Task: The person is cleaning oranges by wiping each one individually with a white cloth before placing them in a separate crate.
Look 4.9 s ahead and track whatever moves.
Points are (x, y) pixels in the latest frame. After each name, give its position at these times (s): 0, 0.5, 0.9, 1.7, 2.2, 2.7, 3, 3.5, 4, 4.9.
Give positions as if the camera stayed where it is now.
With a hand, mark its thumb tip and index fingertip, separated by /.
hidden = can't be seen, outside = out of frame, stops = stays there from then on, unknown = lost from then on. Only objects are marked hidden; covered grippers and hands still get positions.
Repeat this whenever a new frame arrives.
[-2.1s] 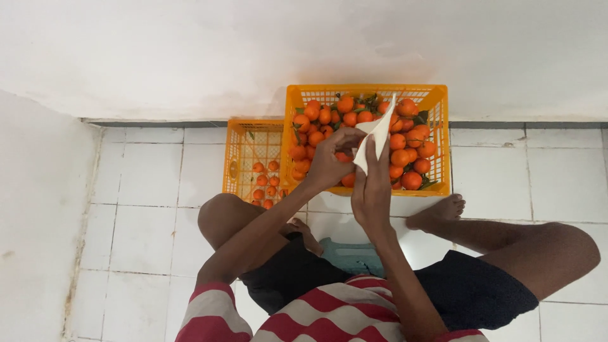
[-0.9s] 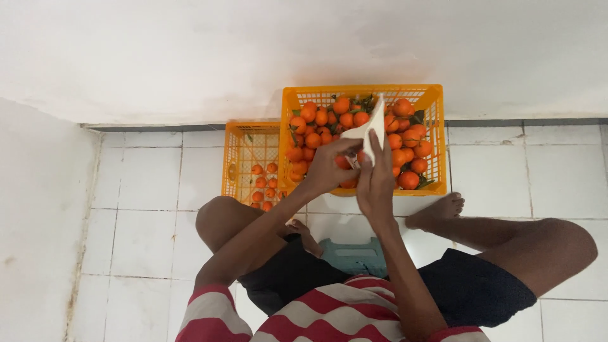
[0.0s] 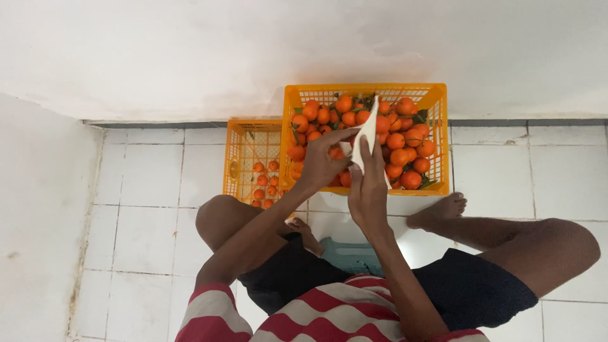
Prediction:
white cloth with printed lettering: (367, 138) (366, 136) (362, 156) (367, 136) (361, 159) (371, 150) (374, 134) (364, 128) (369, 126) (370, 131)
small orange: (359, 147) (356, 142) (364, 145) (369, 157) (369, 154) (372, 135) (378, 152) (370, 144) stops
left hand: (360, 154)/(359, 128) (360, 158)/(352, 136) (368, 158)/(364, 130) (370, 167)/(370, 143) (370, 165)/(368, 140) (376, 151)/(370, 122) (380, 164)/(380, 138) (373, 158)/(368, 130) (378, 164)/(373, 138) (375, 161)/(370, 133)
right hand: (359, 165)/(364, 136) (362, 161)/(366, 134) (383, 150)/(379, 136) (382, 140)/(377, 121) (382, 137)/(361, 140) (390, 141)/(376, 139) (394, 135)/(389, 118) (386, 135)/(380, 121) (391, 139)/(385, 122) (391, 145)/(385, 129)

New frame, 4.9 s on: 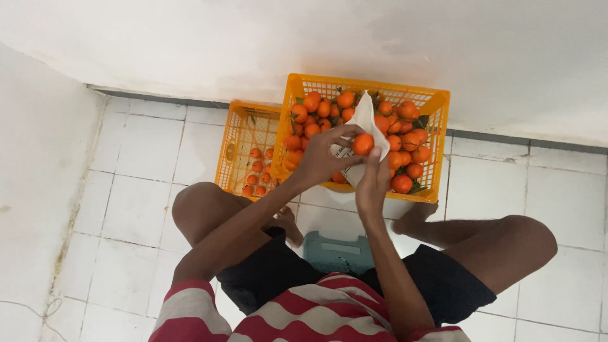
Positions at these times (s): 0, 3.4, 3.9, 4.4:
white cloth with printed lettering: (364, 130) (382, 161) (467, 177) (455, 181)
left hand: (365, 160)/(364, 132) (269, 116)/(262, 106) (275, 85)/(277, 71) (310, 139)/(314, 120)
right hand: (382, 146)/(380, 130) (416, 167)/(423, 168) (524, 196)/(523, 160) (519, 206)/(521, 177)

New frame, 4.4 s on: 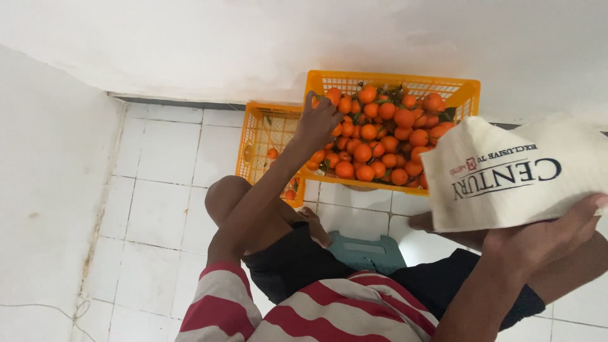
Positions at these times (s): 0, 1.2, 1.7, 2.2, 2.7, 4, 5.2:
white cloth with printed lettering: (513, 174) (408, 156) (403, 146) (404, 134) (384, 137) (390, 137) (387, 130)
small orange: hidden (371, 134) (393, 157) (394, 137) (377, 119) (380, 127) (381, 145)
left hand: (333, 136)/(338, 116) (374, 149)/(377, 118) (393, 171)/(397, 142) (390, 156)/(393, 119) (379, 131)/(380, 107) (382, 142)/(384, 111) (380, 160)/(380, 128)
right hand: (602, 199)/(595, 166) (423, 162)/(410, 154) (416, 158)/(402, 141) (418, 146)/(400, 132) (397, 148)/(391, 129) (403, 162)/(399, 128) (398, 148)/(394, 122)

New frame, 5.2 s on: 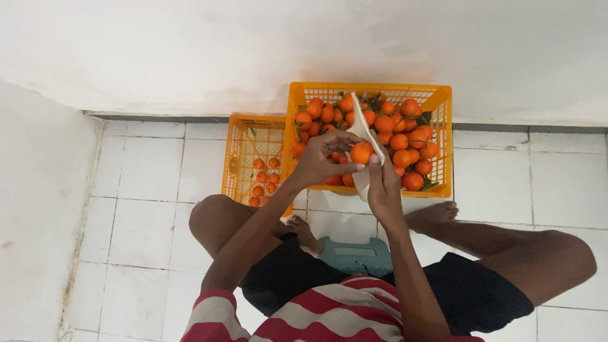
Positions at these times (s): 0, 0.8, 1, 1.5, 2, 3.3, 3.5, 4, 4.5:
white cloth with printed lettering: (366, 139) (368, 140) (370, 148) (375, 148) (370, 147) (369, 158) (368, 152) (370, 157) (375, 146)
small orange: (361, 153) (368, 154) (359, 140) (367, 151) (361, 141) (372, 146) (379, 153) (373, 141) (368, 145)
left hand: (362, 167)/(360, 137) (370, 169)/(369, 137) (364, 156)/(359, 127) (369, 165)/(368, 128) (365, 156)/(365, 127) (372, 164)/(369, 135) (378, 169)/(375, 141) (374, 157)/(370, 127) (369, 158)/(370, 131)
right hand: (377, 155)/(372, 131) (387, 153)/(383, 139) (380, 155)/(377, 137) (387, 173)/(383, 140) (381, 174)/(375, 140) (395, 152)/(377, 142) (396, 152)/(374, 142) (393, 154)/(383, 139) (383, 170)/(380, 136)

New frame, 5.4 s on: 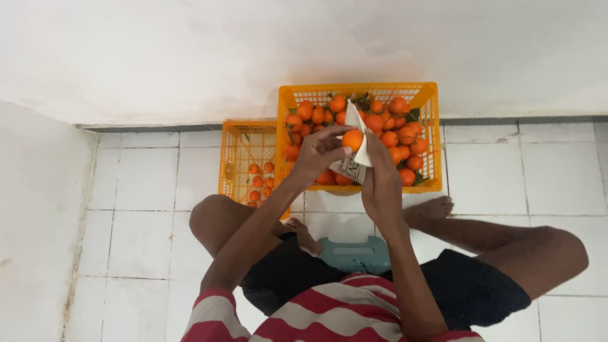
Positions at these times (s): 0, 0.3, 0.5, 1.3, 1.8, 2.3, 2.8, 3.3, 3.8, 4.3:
white cloth with printed lettering: (357, 147) (352, 149) (351, 150) (349, 149) (354, 147) (356, 133) (357, 129) stops
small orange: (352, 140) (349, 135) (351, 136) (345, 134) (349, 139) (352, 146) (363, 146) (362, 144) (361, 146) (356, 142)
left hand: (352, 149)/(353, 127) (340, 136)/(344, 122) (339, 133)/(347, 122) (340, 133)/(348, 115) (342, 135)/(353, 123) (346, 146)/(351, 129) (361, 157)/(364, 131) (362, 159)/(357, 131) (361, 161)/(361, 133) (356, 154)/(357, 128)
right hand: (372, 163)/(365, 131) (369, 163)/(363, 130) (369, 159)/(365, 128) (367, 167)/(358, 134) (370, 163)/(360, 131) (372, 156)/(366, 126) (381, 145)/(368, 126) (384, 145)/(367, 132) (377, 152)/(371, 127) (372, 158)/(364, 132)

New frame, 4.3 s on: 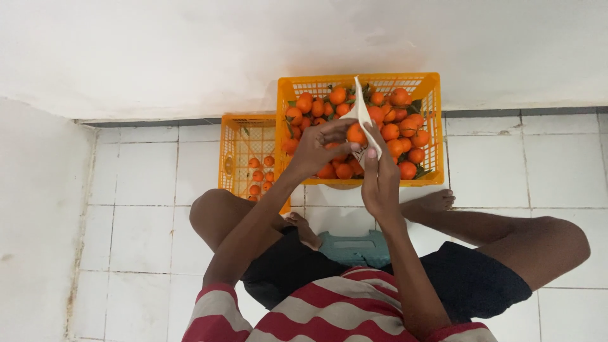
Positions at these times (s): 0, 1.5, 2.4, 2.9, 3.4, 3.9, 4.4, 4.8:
small orange: (357, 135) (357, 136) (365, 141) (372, 142) (369, 141) (370, 150) (368, 146) (366, 153)
left hand: (357, 146)/(358, 120) (364, 151)/(357, 122) (369, 157)/(363, 129) (368, 153)/(371, 127) (366, 152)/(369, 124) (365, 159)/(372, 132) (360, 152)/(371, 131) (360, 158)/(373, 139)
right hand: (373, 151)/(365, 124) (379, 138)/(375, 128) (381, 136)/(381, 115) (382, 143)/(385, 119) (391, 159)/(382, 125) (392, 156)/(378, 127) (387, 150)/(372, 125) (384, 149)/(372, 126)

